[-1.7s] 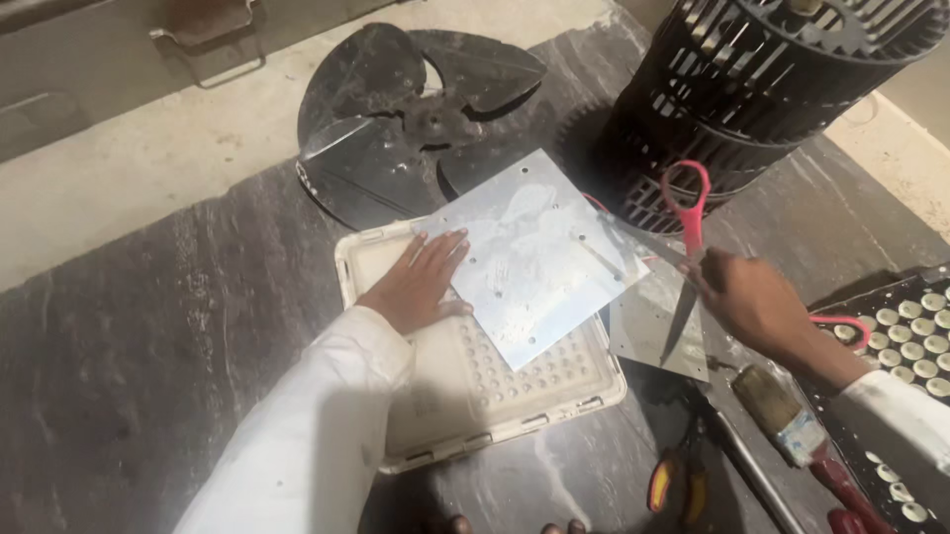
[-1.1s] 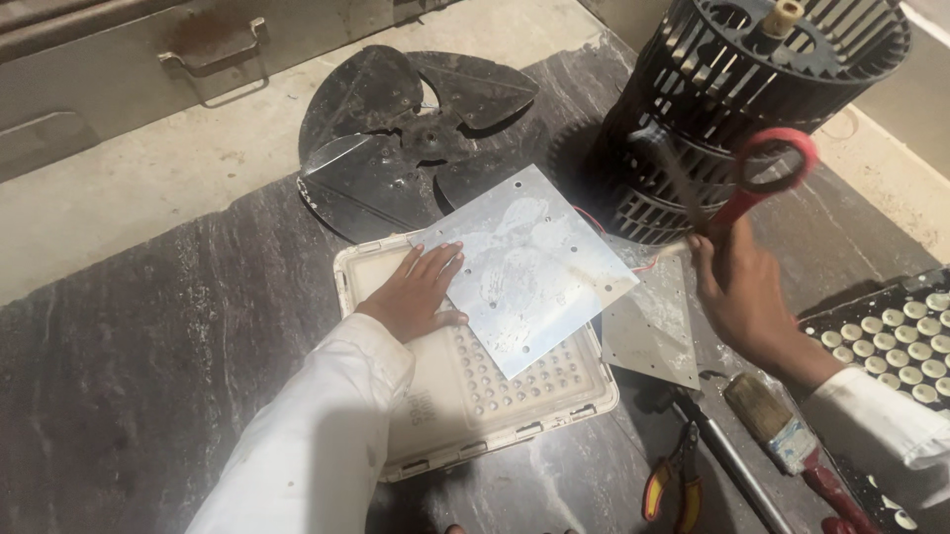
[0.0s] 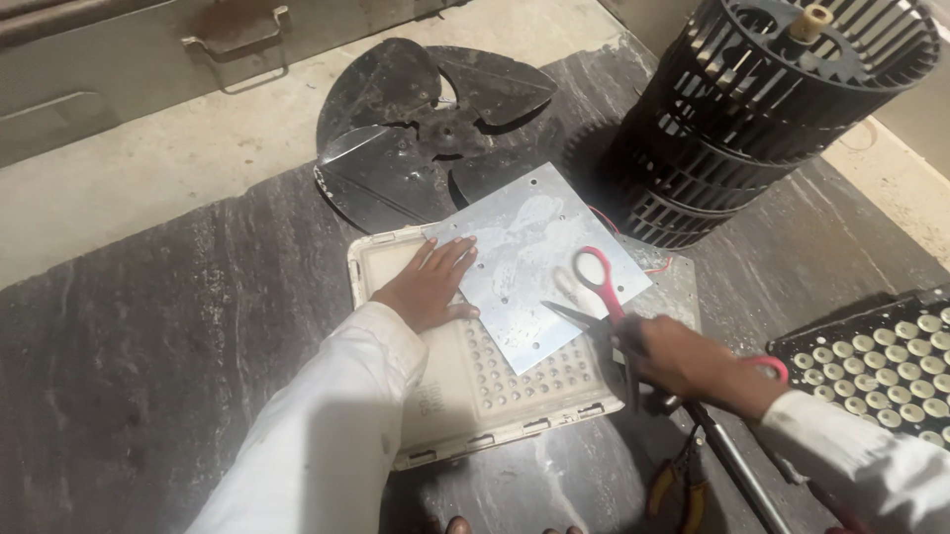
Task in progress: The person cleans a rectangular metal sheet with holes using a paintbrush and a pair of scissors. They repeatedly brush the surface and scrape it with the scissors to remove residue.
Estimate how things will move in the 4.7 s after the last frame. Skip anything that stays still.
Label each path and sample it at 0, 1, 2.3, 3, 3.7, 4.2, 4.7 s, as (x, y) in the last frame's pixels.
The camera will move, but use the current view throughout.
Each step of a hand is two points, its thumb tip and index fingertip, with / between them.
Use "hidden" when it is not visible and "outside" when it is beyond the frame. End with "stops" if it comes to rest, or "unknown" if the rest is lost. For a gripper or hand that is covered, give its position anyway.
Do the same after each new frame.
red-handled scissors: (623, 334) (591, 356) (629, 313) (607, 339) (593, 239) (564, 267) (577, 270)
left hand: (476, 317)/(471, 251) (478, 315)/(473, 249) (477, 317)/(446, 237) (474, 318)/(441, 230) stops
right hand: (616, 354)/(623, 355) (585, 346)/(605, 366) (606, 328)/(626, 346) (598, 346)/(617, 364) (582, 261)/(588, 267) (562, 278)/(569, 294) (565, 286)/(580, 309)

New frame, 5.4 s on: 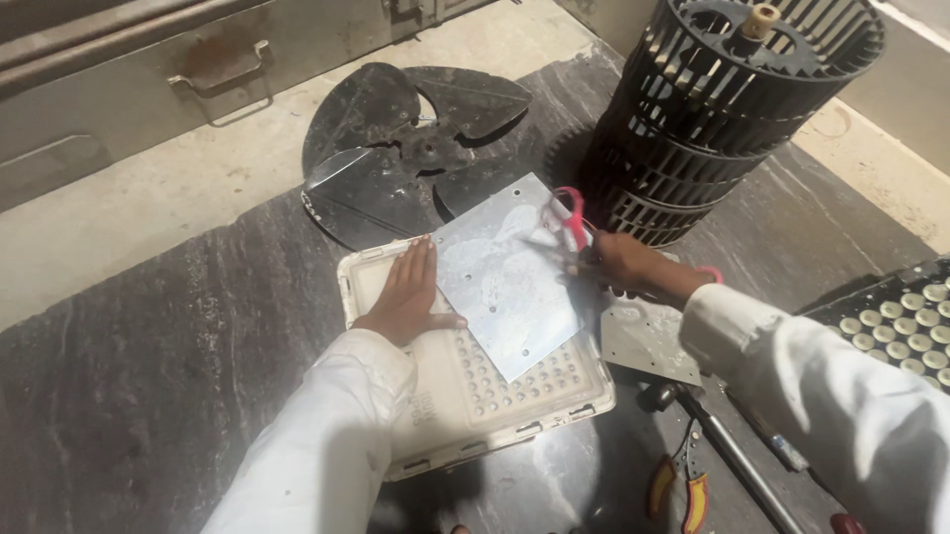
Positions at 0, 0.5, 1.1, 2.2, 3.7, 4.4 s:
red-handled scissors: (585, 252) (585, 315) (679, 286) (733, 387) stops
paintbrush with dark red handle: (790, 451) (790, 451) (790, 451) (780, 477) (540, 325) (569, 230)
left hand: (465, 325)/(430, 241) (468, 326)/(430, 245) (457, 325)/(424, 237) (614, 232)/(616, 198) (436, 256)/(456, 226) (436, 260)/(453, 226)
right hand: (569, 274)/(587, 284) (603, 312)/(617, 324) (698, 303)/(700, 293) (748, 504)/(742, 481) (603, 339)/(581, 331) (588, 263)/(596, 273)

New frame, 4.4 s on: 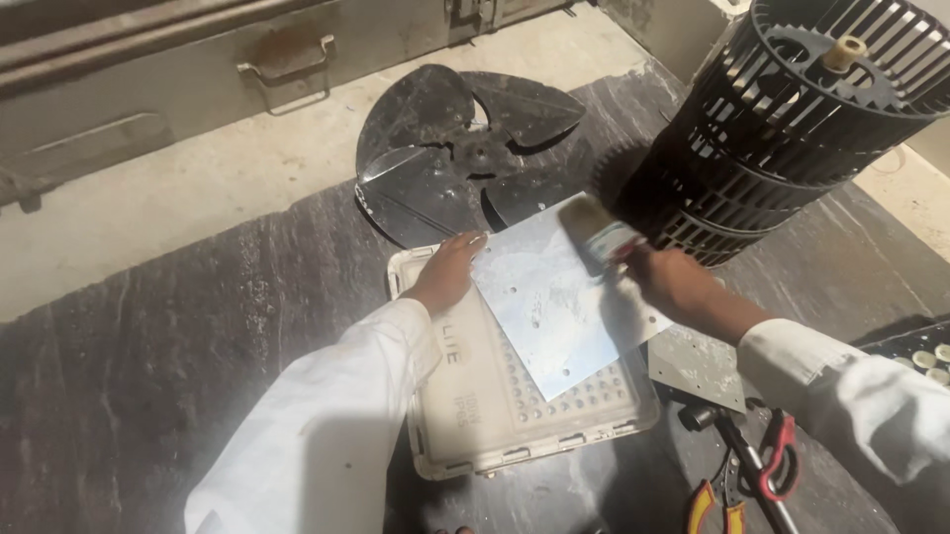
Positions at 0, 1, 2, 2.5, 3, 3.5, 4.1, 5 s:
paintbrush with dark red handle: (617, 245) (575, 267) (566, 265) (558, 250) (602, 266) (589, 280) (560, 242) (609, 228)
shiny rectangular metal sheet with holes: (568, 294) (571, 309) stops
left hand: (471, 263)/(490, 230) (474, 262)/(487, 243) (475, 272)/(485, 251) (479, 270)/(489, 249) (472, 271)/(484, 250) (469, 267)/(483, 254) (485, 320)/(482, 258) (477, 340)/(482, 254)
right hand: (625, 278)/(631, 290) (615, 293)/(574, 254) (553, 264)/(544, 273) (559, 248)/(548, 265) (584, 243)/(596, 248) (589, 250)/(580, 250) (566, 241)/(545, 246) (618, 239)/(599, 232)

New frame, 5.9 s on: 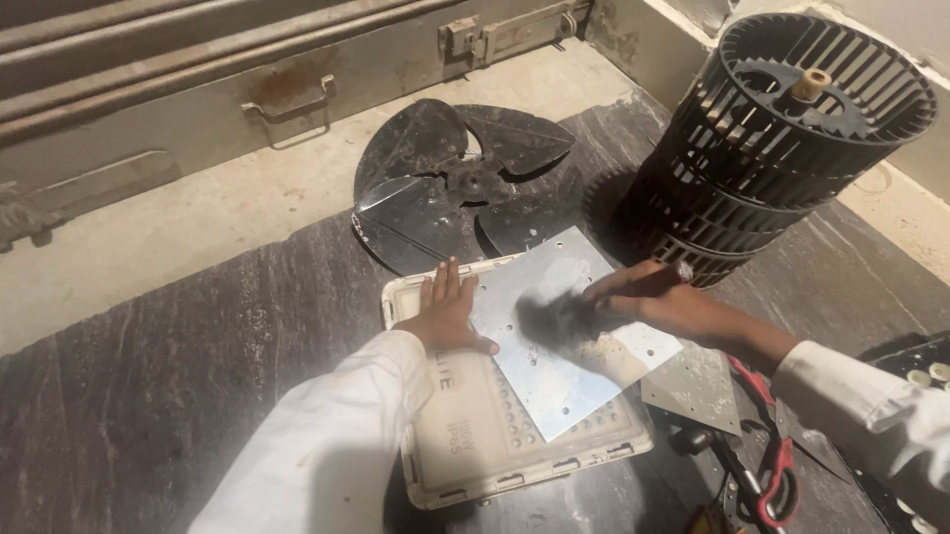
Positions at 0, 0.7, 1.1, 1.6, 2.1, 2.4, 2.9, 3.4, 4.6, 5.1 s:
paintbrush with dark red handle: (591, 306) (631, 248) (613, 276) (609, 295) (593, 341) (622, 261) (609, 336) (607, 327) (622, 337) (641, 300)
right hand: (612, 308)/(591, 300) (640, 266)/(619, 256) (627, 271)/(617, 273) (608, 290)/(609, 302) (609, 328)/(601, 334) (637, 247)/(626, 248) (627, 350)/(611, 341) (629, 334)/(619, 332) (640, 356)/(626, 350) (647, 315)/(632, 312)

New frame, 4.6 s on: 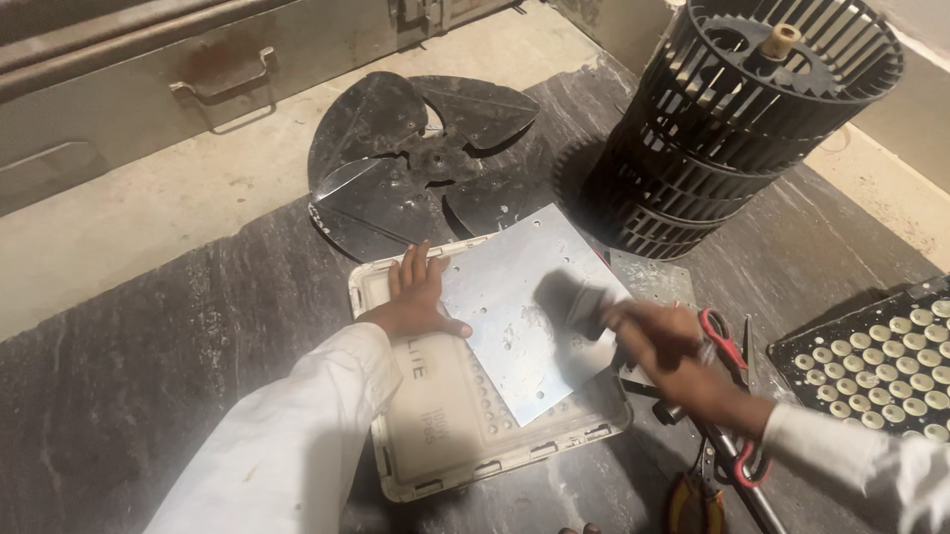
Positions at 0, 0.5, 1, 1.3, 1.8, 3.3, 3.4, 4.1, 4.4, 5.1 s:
paintbrush with dark red handle: (601, 313) (618, 275) (605, 292) (562, 366) (601, 329) (654, 328) (640, 356) (598, 384) (579, 412) (608, 295)
right hand: (619, 331)/(605, 325) (625, 290)/(610, 287) (615, 295)/(601, 296) (571, 381)/(560, 392) (596, 342)/(578, 341) (647, 341)/(636, 345) (641, 384)/(612, 361) (624, 403)/(597, 383) (624, 432)/(581, 417) (612, 332)/(590, 321)

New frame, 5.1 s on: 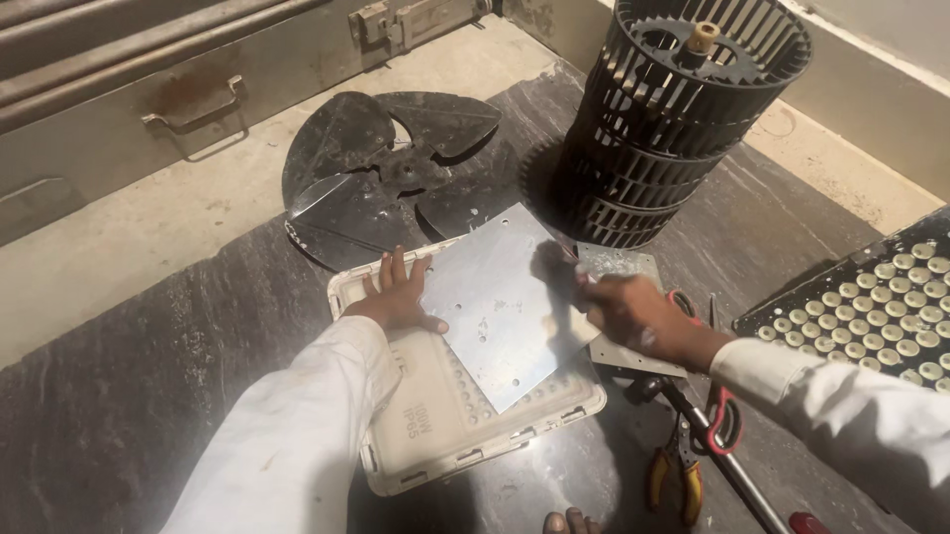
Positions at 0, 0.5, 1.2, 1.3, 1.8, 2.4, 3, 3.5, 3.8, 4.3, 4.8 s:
paintbrush with dark red handle: (582, 285) (585, 271) (530, 355) (537, 350) (565, 248) (559, 222) (567, 220) (570, 214) stops
right hand: (588, 319)/(568, 311) (583, 286)/(575, 280) (554, 357)/(536, 361) (559, 355)/(541, 355) (565, 269)/(555, 261) (556, 212)/(548, 228) (563, 218)/(557, 228) (578, 198)/(561, 197) (558, 210)/(554, 205) (554, 202)/(545, 196) (551, 214)/(546, 216)

